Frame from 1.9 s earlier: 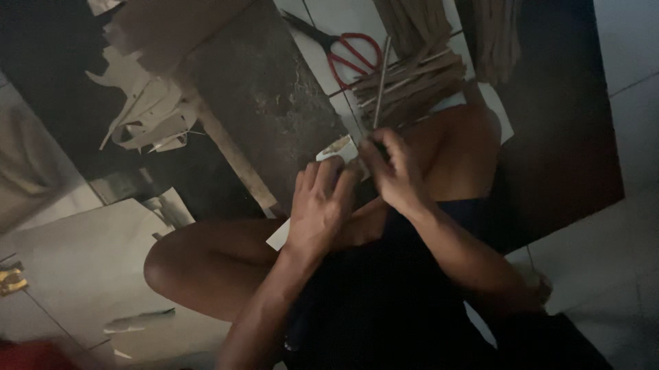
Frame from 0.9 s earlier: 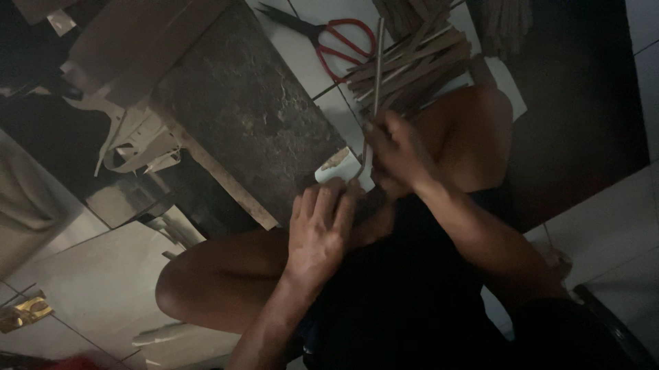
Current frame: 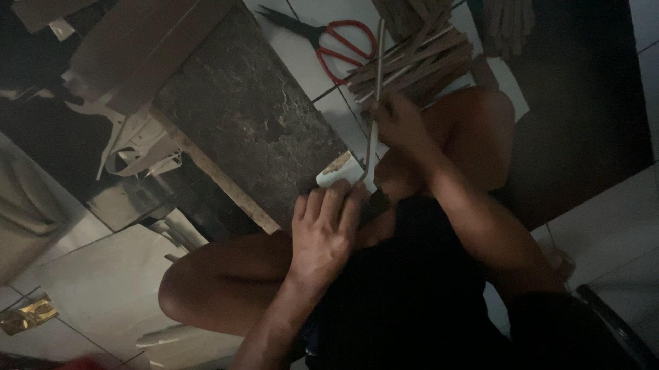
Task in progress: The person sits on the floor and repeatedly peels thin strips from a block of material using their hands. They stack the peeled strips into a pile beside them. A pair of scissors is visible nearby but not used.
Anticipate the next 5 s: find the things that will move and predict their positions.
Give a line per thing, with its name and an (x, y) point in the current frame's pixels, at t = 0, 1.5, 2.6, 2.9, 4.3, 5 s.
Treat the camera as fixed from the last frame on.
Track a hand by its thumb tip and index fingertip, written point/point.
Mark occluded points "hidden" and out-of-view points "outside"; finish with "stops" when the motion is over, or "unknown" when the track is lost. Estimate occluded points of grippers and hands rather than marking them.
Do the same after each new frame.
thin brown-and-white strip: hidden (258, 235) (265, 232) (267, 233) (364, 181) (364, 176)
left hand: (349, 204)/(359, 183) (328, 216)/(333, 180) (335, 213)/(343, 191) (332, 213)/(348, 191) (344, 208)/(356, 190) (348, 206)/(356, 189)
right hand: (373, 103)/(375, 104) (388, 192)/(382, 178) (366, 183)/(357, 185) (383, 181)/(363, 182) (366, 148)/(364, 156) (363, 136)/(363, 140)

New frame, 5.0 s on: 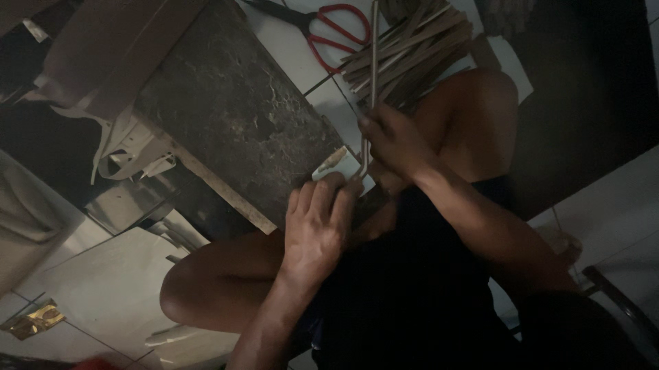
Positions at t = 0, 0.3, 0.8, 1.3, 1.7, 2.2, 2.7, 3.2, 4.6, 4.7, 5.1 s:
thin brown-and-white strip: (364, 164) (365, 161) (366, 154) (372, 142) (392, 121) outside hidden hidden hidden hidden hidden
bundle of folded brown-and-white strips: (407, 53) (407, 53) (407, 53) (407, 53) (407, 53) (407, 53) (407, 53) (407, 53) (401, 67) (405, 63) (415, 69)
left hand: (346, 199)/(353, 180) (348, 199)/(355, 178) (348, 197)/(356, 176) (354, 202)/(363, 179) (359, 197)/(366, 180) (363, 193)/(364, 187) (368, 194)/(369, 186) (370, 194)/(369, 186) (368, 201)/(368, 194) (372, 198)/(374, 190) (369, 185)/(371, 180)
right hand: (361, 121)/(362, 125) (362, 117)/(367, 126) (363, 103)/(368, 109) (386, 92)/(388, 93) (434, 41)/(432, 47) (480, 4)/outside (376, 45)/(390, 32) (354, 66)/(373, 35) (424, 76)/(388, 40) (412, 61)/(386, 44) (403, 80)/(378, 61)

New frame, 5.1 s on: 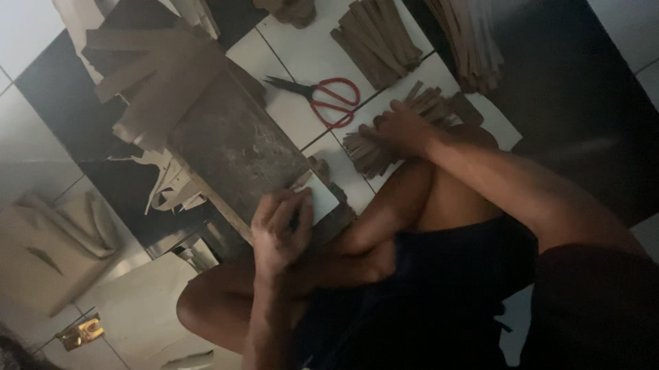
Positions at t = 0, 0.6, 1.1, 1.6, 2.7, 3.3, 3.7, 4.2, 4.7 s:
bundle of folded brown-and-white strips: (396, 132) (395, 116) (375, 81) (276, 161) (257, 170) (277, 187) (389, 218) (486, 155) (583, 43)
left hand: (306, 197)/(305, 192) (301, 204)/(301, 196) (352, 228)/(274, 160) (290, 207)/(242, 153) (284, 213)/(263, 188) (326, 224)/(309, 198) (400, 280)/(396, 235) (463, 270)/(451, 211) (414, 241)/(402, 206)
right hand: (385, 140)/(363, 127) (382, 131)/(378, 107) (341, 148)/(338, 118) (265, 240)/(240, 198) (257, 272)/(236, 240) (342, 274)/(316, 198) (393, 275)/(384, 227) (484, 167)/(467, 158) (555, 52)/(636, 25)

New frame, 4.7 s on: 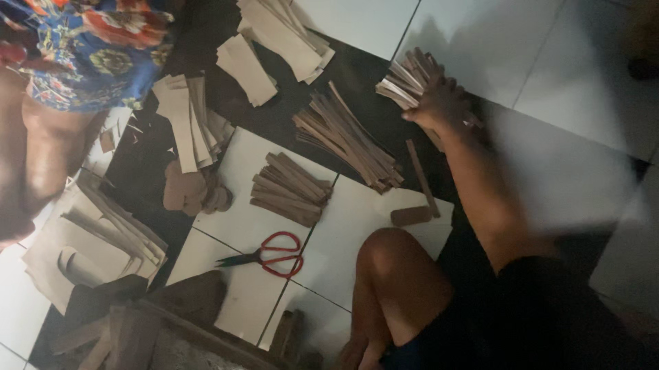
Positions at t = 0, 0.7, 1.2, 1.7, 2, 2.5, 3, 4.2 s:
bundle of folded brown-and-white strips: (424, 92) (396, 105) stops
narrow folded brown strip: (422, 177) (401, 158) (425, 121) hidden hidden hidden hidden hidden
left hand: (384, 358)/(357, 324) (369, 369)/(351, 341) outside/(345, 369) outside outside outside outside outside
right hand: (404, 116)/(445, 64) (413, 188)/(418, 181) (426, 135)/(424, 120) (415, 231)/(419, 217) (428, 221)/(435, 214) (431, 276)/(436, 255) (403, 306)/(405, 284) outside

